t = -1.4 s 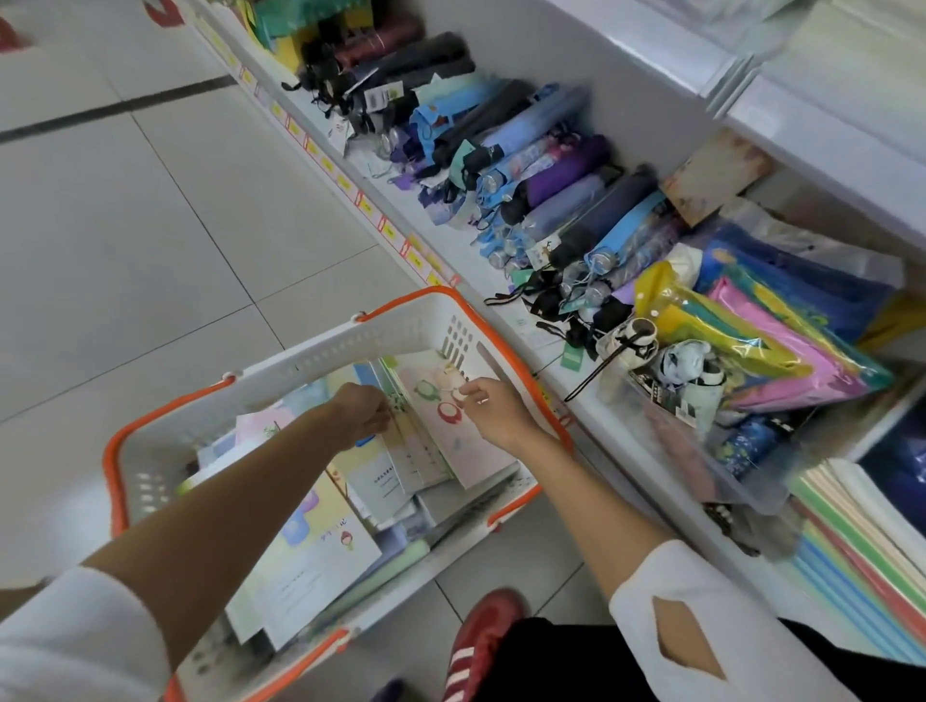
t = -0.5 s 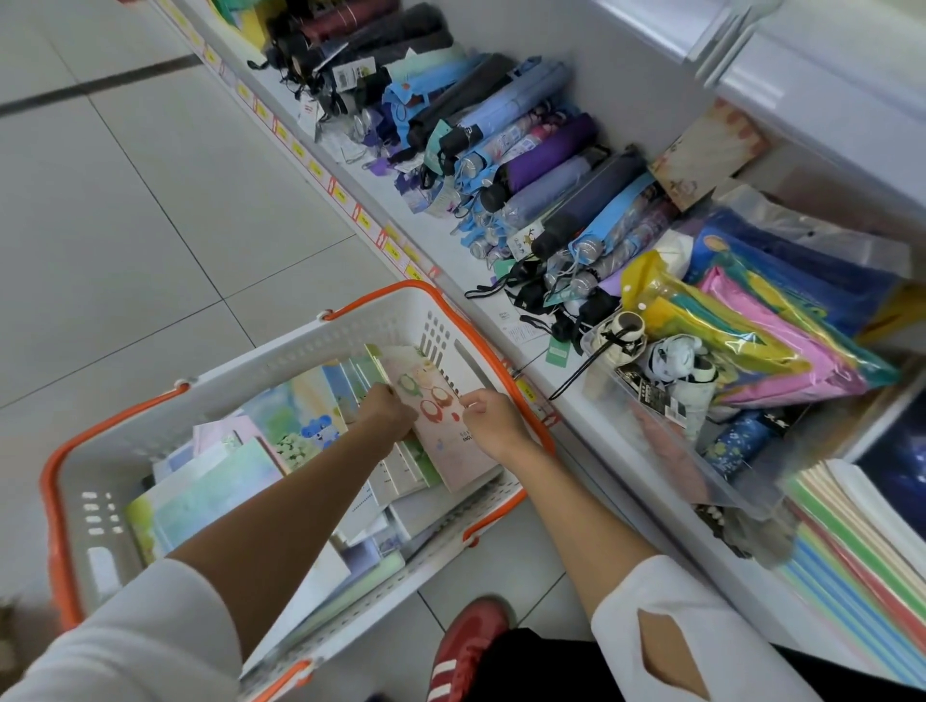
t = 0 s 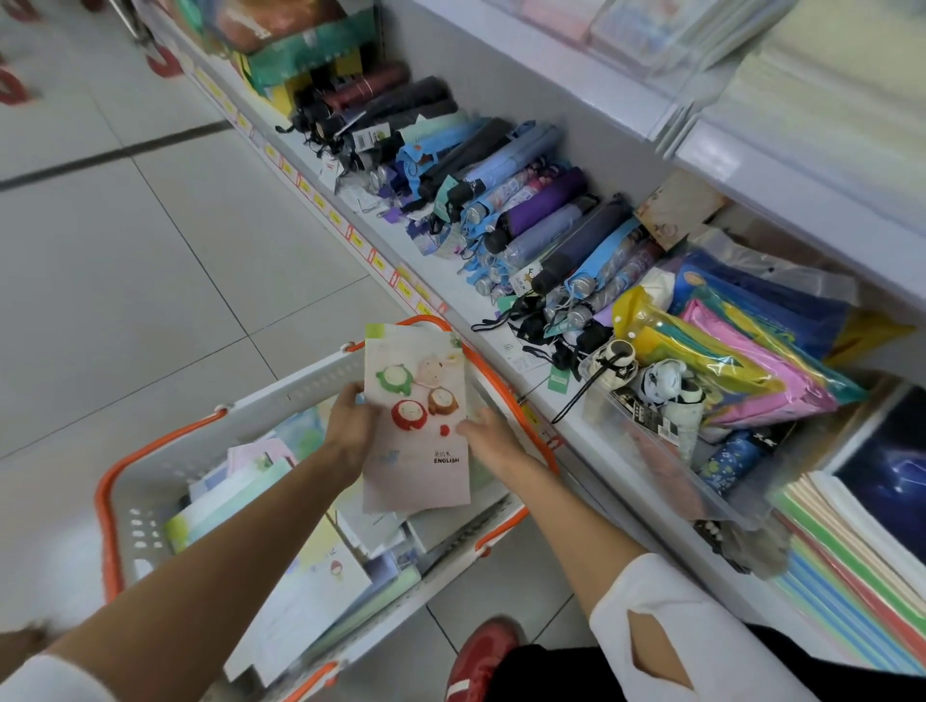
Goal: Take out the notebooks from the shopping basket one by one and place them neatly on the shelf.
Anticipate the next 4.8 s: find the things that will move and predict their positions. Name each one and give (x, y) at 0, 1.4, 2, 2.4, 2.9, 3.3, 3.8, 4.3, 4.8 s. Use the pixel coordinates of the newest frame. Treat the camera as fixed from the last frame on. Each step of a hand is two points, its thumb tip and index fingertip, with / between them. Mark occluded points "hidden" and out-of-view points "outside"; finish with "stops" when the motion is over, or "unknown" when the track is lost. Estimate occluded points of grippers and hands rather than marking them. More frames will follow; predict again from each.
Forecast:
pink notebook with red and green cartoon circles: (415, 417) hidden outside hidden hidden hidden hidden hidden hidden
left hand: (379, 406)/(383, 388) outside outside outside outside (500, 307)/(486, 328) (374, 444)/(379, 457) (421, 432)/(426, 432) (407, 441)/(422, 429)

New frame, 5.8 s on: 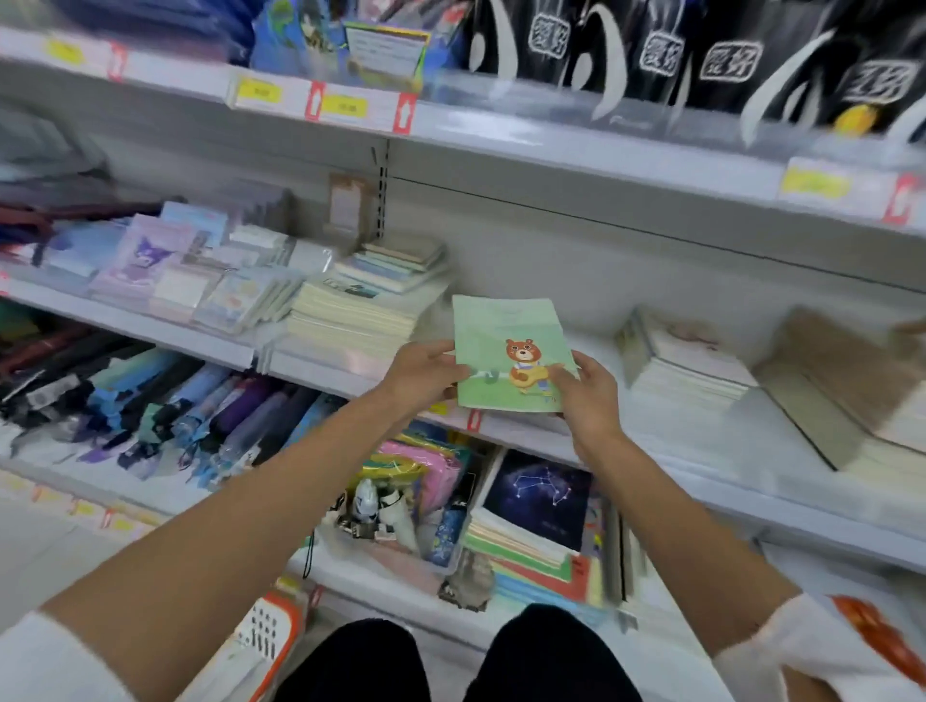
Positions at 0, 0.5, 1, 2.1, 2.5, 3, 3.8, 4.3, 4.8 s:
green notebook with bear: (512, 353) (701, 327) (691, 343) stops
yellow and white notebook with cartoon animals: (186, 661) (186, 661) (186, 661) (186, 661) (186, 661) (175, 659) (147, 605) (271, 449) (609, 323)
left hand: (469, 375)/(478, 346) (674, 326)/(670, 318) (667, 337)/(668, 329) (258, 431)/(257, 436) (91, 582)/(97, 586) (96, 691)/(111, 695) (115, 617)/(127, 599) (252, 436)/(259, 436) (556, 339)/(556, 334)
right hand: (555, 374)/(547, 357) (757, 347)/(747, 331) (736, 367)/(737, 363) (315, 429)/(314, 431) (197, 569)/(198, 566) (204, 634)/(191, 627) (217, 592)/(220, 586) (330, 461)/(311, 436) (647, 347)/(654, 323)

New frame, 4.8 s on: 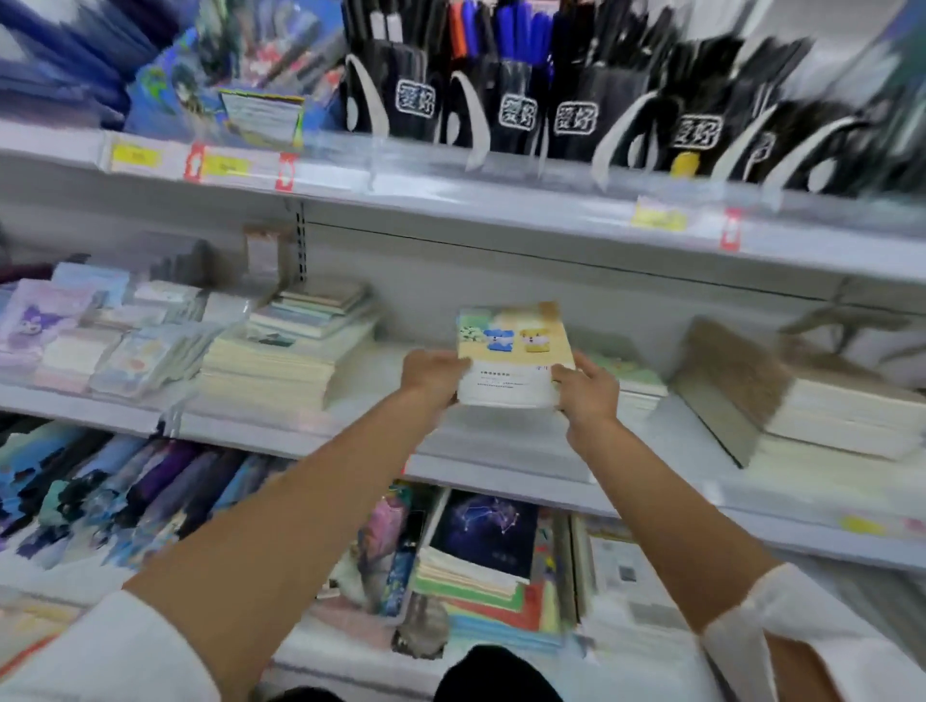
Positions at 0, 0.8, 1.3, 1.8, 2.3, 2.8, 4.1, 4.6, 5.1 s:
yellow and white notebook with cartoon animals: (512, 355) (616, 352) (609, 352) (603, 368) hidden hidden hidden hidden hidden
yellow and white notebook with cartoon animals: outside outside outside outside outside outside outside outside (202, 533)
left hand: (468, 374)/(469, 368) (587, 353)/(589, 361) (562, 358)/(553, 358) (328, 416)/(320, 419) (41, 650)/(28, 661) outside outside outside (170, 538)/(189, 520)
right hand: (553, 373)/(559, 349) (640, 372)/(637, 369) (643, 359)/(657, 355) (397, 394)/(394, 404) (140, 613)/(148, 634) outside outside outside (290, 523)/(275, 496)

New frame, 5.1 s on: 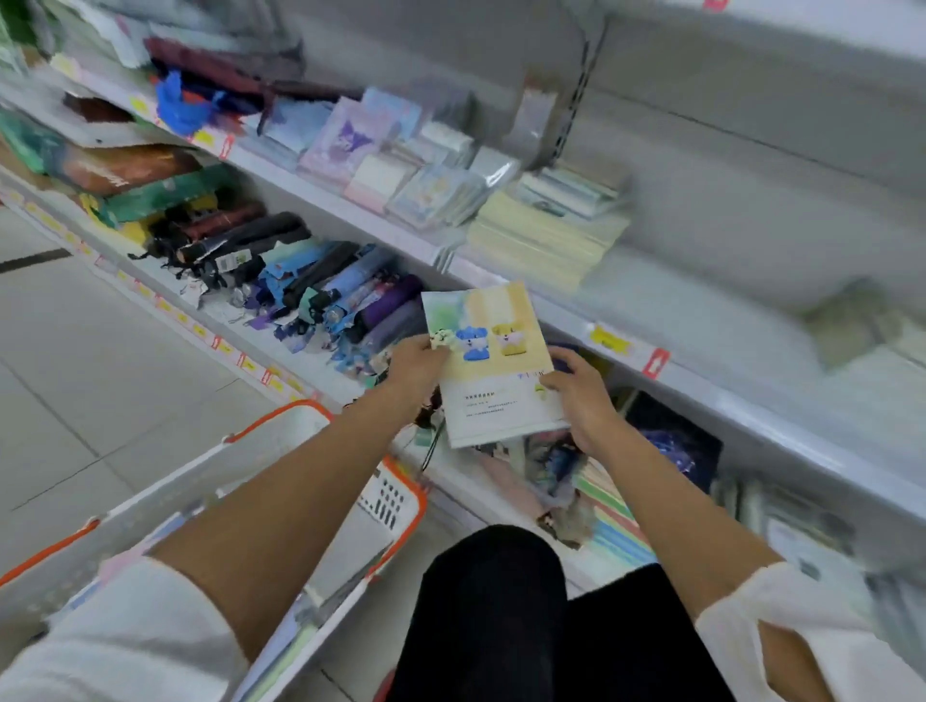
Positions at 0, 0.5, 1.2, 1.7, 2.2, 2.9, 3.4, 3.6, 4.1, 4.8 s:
yellow and white notebook with cartoon animals: (491, 362) (898, 320) outside stops
cream English notebook with colorful animals: (88, 681) (88, 681) (88, 681) (88, 681) (88, 681) (88, 681) (154, 649) (144, 656) (146, 653) (232, 507)
left hand: (445, 358)/(459, 349) (831, 341)/(826, 325) outside/(912, 322) (886, 302)/(893, 304) (643, 313)/(642, 320) (233, 487)/(226, 501) (130, 636)/(82, 687) (150, 616)/(103, 665) (164, 629)/(81, 661) (219, 533)/(210, 536)
right hand: (543, 383)/(533, 354) outside outside outside (765, 315)/(752, 323) (315, 486)/(314, 494) (251, 577)/(247, 566) (233, 598)/(242, 569) (206, 623)/(212, 598) (292, 489)/(277, 478)

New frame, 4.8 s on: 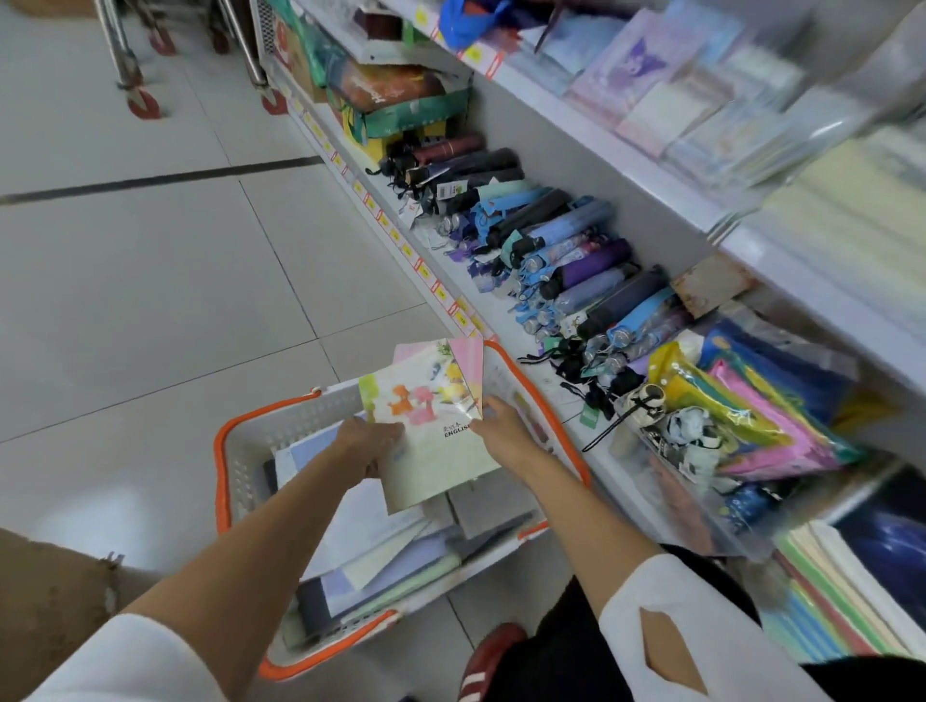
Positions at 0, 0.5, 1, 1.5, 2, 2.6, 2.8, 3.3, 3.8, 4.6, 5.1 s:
cream English notebook with colorful animals: (427, 426) (773, 336) outside outside outside outside stops
white notebook with blue top band: (347, 514) (347, 514) (347, 514) (347, 514) (347, 514) (347, 514) (347, 514) (347, 514) (360, 480) (369, 478) (529, 386)
left hand: (409, 443)/(401, 442) (732, 337)/(713, 324) outside outside outside outside outside (502, 352)/(499, 359) (321, 499)/(302, 505) (332, 474)/(323, 493) (482, 366)/(493, 356)
right hand: (476, 427)/(464, 411) (835, 378)/(795, 357) outside outside outside outside outside (579, 364)/(580, 387) (435, 486)/(436, 467) (407, 498)/(413, 488) (569, 416)/(566, 379)

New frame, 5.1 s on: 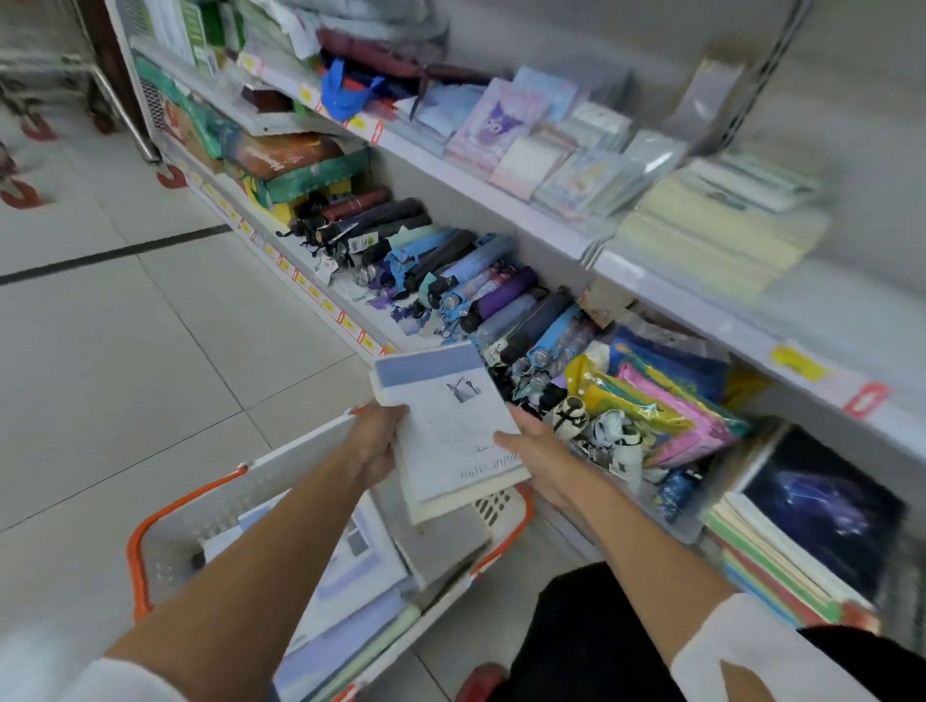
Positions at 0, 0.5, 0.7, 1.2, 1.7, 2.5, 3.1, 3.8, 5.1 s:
white notebook with blue top band: (447, 424) outside outside outside outside outside stops
white notebook with purple-framed photo: (347, 557) (347, 557) (347, 557) (347, 557) (347, 557) (347, 557) (347, 557) (337, 538) (906, 304)
left hand: (406, 411)/(416, 399) (886, 290)/(893, 279) outside outside outside (863, 289)/(881, 291) (347, 432)/(345, 443) (260, 560)/(267, 570) (801, 269)/(805, 279)
right hand: (494, 444)/(487, 409) outside outside outside outside outside (425, 474)/(432, 480) (388, 537)/(398, 516) outside

